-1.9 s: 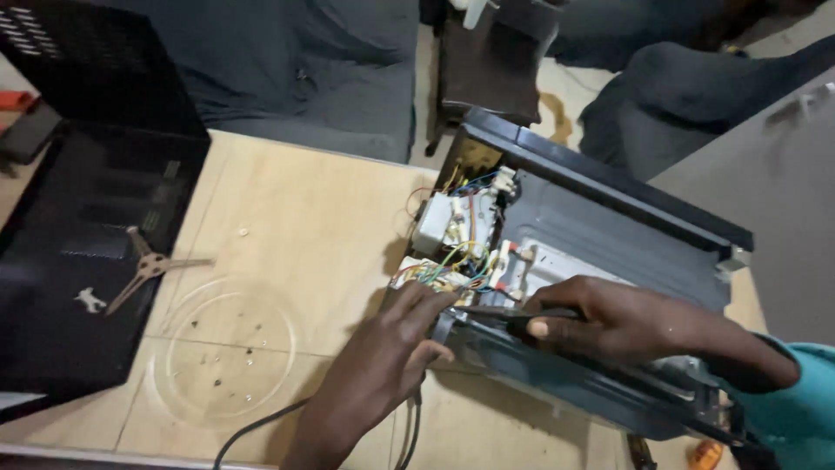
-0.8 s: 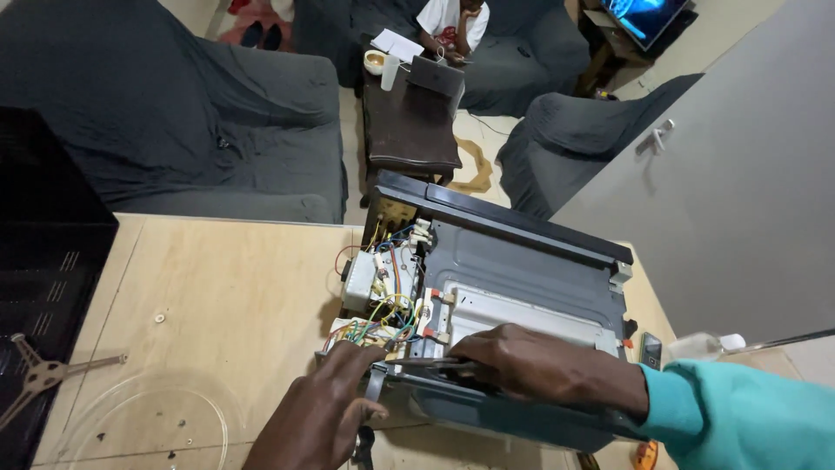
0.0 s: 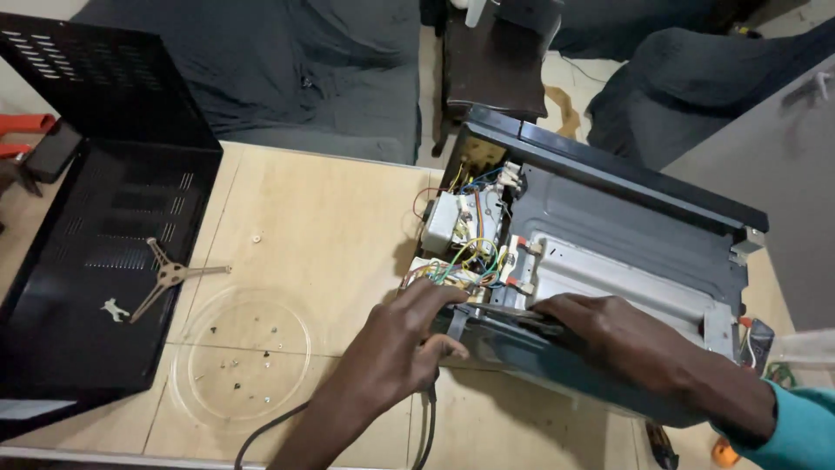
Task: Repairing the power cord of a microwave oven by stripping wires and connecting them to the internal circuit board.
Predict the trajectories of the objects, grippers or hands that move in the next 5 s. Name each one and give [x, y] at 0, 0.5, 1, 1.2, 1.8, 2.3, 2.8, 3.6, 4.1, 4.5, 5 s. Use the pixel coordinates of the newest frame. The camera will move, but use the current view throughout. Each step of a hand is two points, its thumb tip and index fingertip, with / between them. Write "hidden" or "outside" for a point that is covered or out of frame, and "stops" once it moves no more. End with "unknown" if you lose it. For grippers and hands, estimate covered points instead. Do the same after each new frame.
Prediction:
black power cord with plug: [267, 426] [282, 421] [323, 415] [328, 420] [342, 398] [329, 405] [325, 412] [330, 405] [336, 407] [358, 405] [323, 423]
left hand: [449, 340]/[467, 298] [451, 342]/[469, 298] [449, 336]/[458, 325] [450, 335]/[458, 326] [474, 321]/[467, 314] [454, 337]/[467, 316] [459, 336]/[473, 344] [471, 326]/[458, 324] [464, 327]/[458, 325] [466, 333]/[447, 316] [459, 336]/[454, 320]
right hand: [562, 340]/[525, 315] [564, 363]/[531, 310] [579, 357]/[532, 309] [569, 350]/[531, 307] [578, 358]/[529, 316] [539, 357]/[530, 316] stops

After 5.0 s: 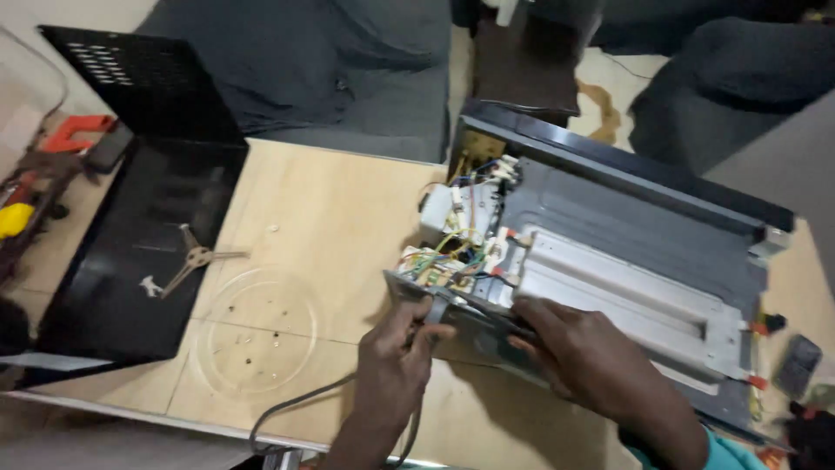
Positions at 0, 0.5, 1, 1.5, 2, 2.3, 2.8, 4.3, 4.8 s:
dark-handled long-nose pliers: [504, 320] [506, 324] [504, 326] [507, 325] [505, 321] [502, 317] [517, 316] [537, 316] [531, 314]
black power cord with plug: [300, 398] [303, 423] [298, 405] [297, 394] [296, 389] [296, 392] [302, 404] [327, 447] [315, 457]
left hand: [438, 327]/[435, 311] [435, 308]/[429, 311] [446, 330]/[427, 318] [444, 320]/[427, 315] [438, 341]/[434, 309] [442, 324]/[429, 314] [433, 328]/[433, 314] [439, 325]/[432, 313] [428, 319]/[429, 316]
right hand: [515, 346]/[510, 313] [515, 349]/[510, 314] [513, 348]/[509, 311] [524, 349]/[511, 311] [522, 349]/[512, 309] [514, 345]/[510, 307] [526, 339]/[516, 302] [541, 335]/[538, 309] [544, 334]/[536, 311]

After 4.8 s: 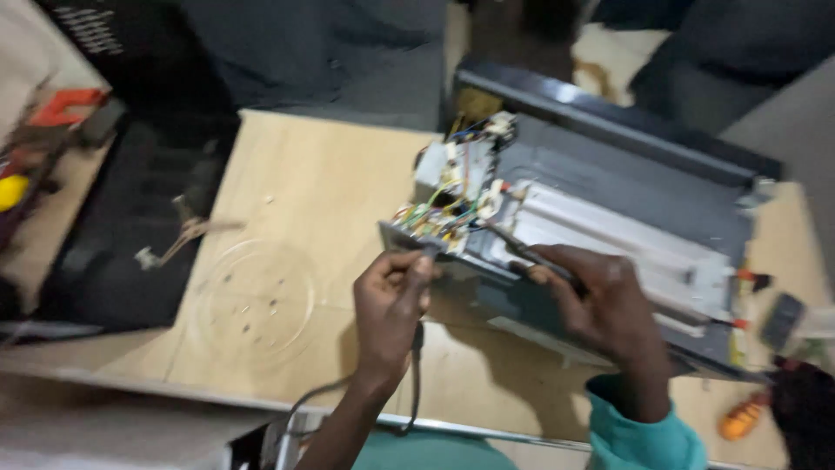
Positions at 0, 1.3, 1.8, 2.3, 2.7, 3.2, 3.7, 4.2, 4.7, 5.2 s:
black power cord with plug: [320, 389] [417, 334] [390, 305] [393, 302] [396, 305] [397, 309] [383, 323] [383, 338] [388, 336] [425, 283]
opened grey microwave oven: [587, 222] [562, 224] [563, 223] [564, 223] [563, 225] [565, 225] [567, 223] [568, 227] [564, 226] [560, 225]
left hand: [427, 260]/[429, 260] [441, 263]/[437, 229] [444, 277]/[439, 240] [442, 296]/[439, 239] [446, 295]/[427, 242] [448, 295]/[424, 245] [444, 284]/[428, 246] [444, 293]/[428, 264] [449, 288]/[432, 261] [455, 295]/[437, 261]
right hand: [542, 274]/[534, 253] [530, 267]/[521, 247] [526, 266]/[521, 252] [527, 267]/[521, 252] [527, 269]/[522, 251] [529, 268]/[522, 253] [531, 269]/[527, 256] [536, 283]/[528, 266] [538, 277]/[533, 259] [536, 271]/[528, 257]

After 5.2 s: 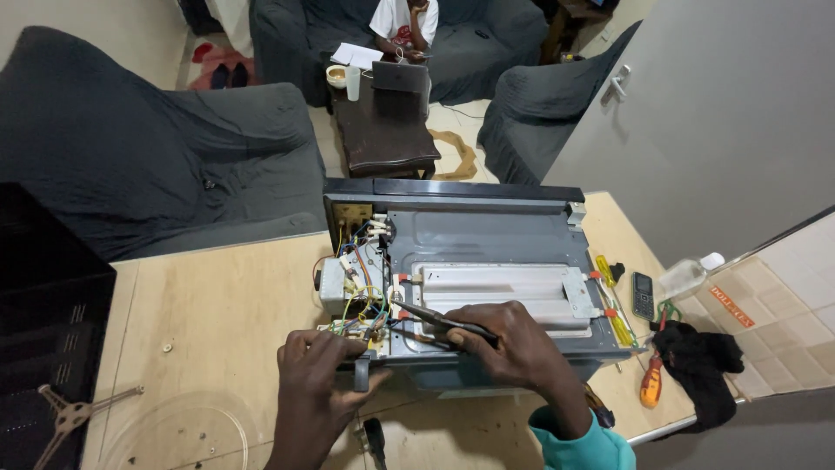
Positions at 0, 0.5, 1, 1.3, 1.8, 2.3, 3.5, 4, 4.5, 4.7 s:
dark-handled long-nose pliers: [440, 322] [441, 325] [440, 326] [439, 325] [440, 322] [445, 324] outside [423, 445] stops
black power cord with plug: [361, 379] [360, 378] [361, 377] [360, 376] [342, 454] [354, 437] outside [355, 424] [337, 445] [337, 445]
left hand: [392, 378]/[366, 354] [394, 397]/[364, 349] [384, 396]/[367, 347] [386, 391]/[362, 345] [384, 391]/[361, 347] [378, 400]/[363, 356] [377, 411]/[354, 346] [368, 397]/[359, 353] [340, 382]/[339, 350] [343, 377]/[340, 349]
right hand: [450, 333]/[442, 322] [454, 336]/[445, 321] [452, 336]/[444, 324] [451, 336]/[443, 324] [453, 334]/[445, 324] [458, 337]/[448, 325] outside [418, 462]/[425, 441] [417, 460]/[422, 423] [412, 457]/[422, 428]

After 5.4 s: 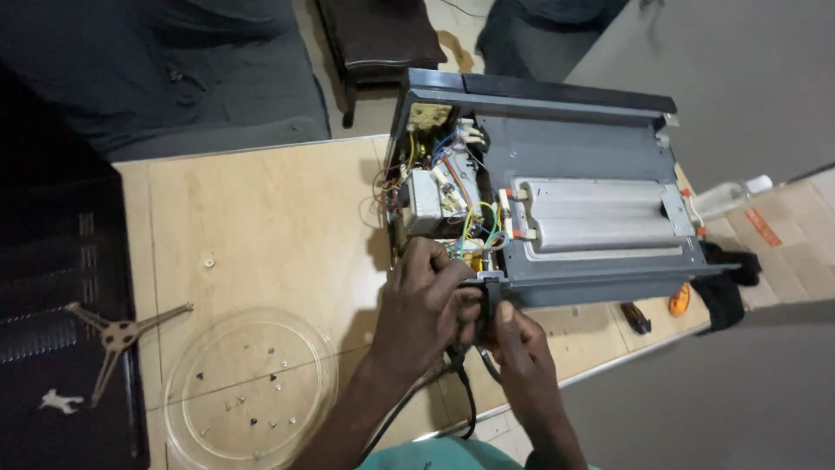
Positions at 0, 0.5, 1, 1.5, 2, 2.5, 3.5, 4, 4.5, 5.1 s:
black power cord with plug: [424, 381] [473, 413] [495, 410] [515, 349] [507, 350] [499, 340] [494, 304] [492, 299] [493, 304] [491, 328]
left hand: [463, 298]/[465, 281] [476, 290]/[470, 285] [474, 287]/[484, 270] [501, 274]/[505, 265] [488, 280]/[503, 273] [486, 302]/[495, 278] [474, 284]/[485, 280] [459, 293]/[481, 282] [476, 307]/[489, 273] [467, 308]/[492, 278]
right hand: [504, 308]/[474, 328] [502, 297]/[494, 336] [503, 291]/[495, 337] [501, 289]/[493, 333] [497, 288]/[487, 336] [499, 320]/[471, 319] [493, 310]/[470, 325] [494, 306]/[478, 334] [495, 313]/[469, 330] [498, 303]/[472, 315]

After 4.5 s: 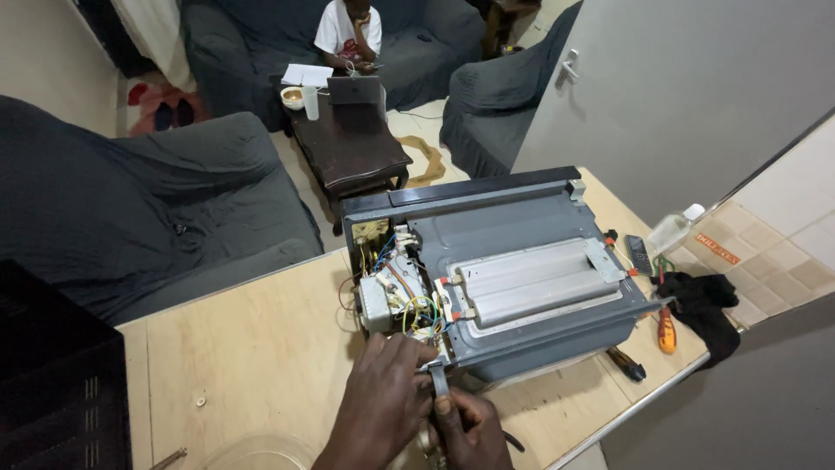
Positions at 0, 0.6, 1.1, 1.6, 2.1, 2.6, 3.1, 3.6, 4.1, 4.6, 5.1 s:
black power cord with plug: [441, 389] [443, 413] [443, 417] [450, 456] outside [439, 469] outside [449, 454] [443, 381] [440, 387] [444, 415]
left hand: [430, 395]/[431, 360] [420, 398]/[433, 364] [423, 399]/[429, 371] [430, 406]/[430, 364] [421, 394]/[432, 366] [422, 402]/[437, 364] [422, 394]/[444, 365] [424, 394]/[436, 363] [413, 392]/[437, 359] [413, 391]/[430, 363] [400, 404]/[430, 363]
right hand: [440, 398]/[427, 420] [443, 387]/[427, 404] [438, 371]/[430, 415] [439, 371]/[425, 403] [437, 368]/[425, 422] [439, 367]/[427, 418] [438, 376]/[423, 418] [440, 391]/[424, 404] [443, 395]/[427, 388] [435, 395]/[440, 394] [482, 403]/[472, 407]

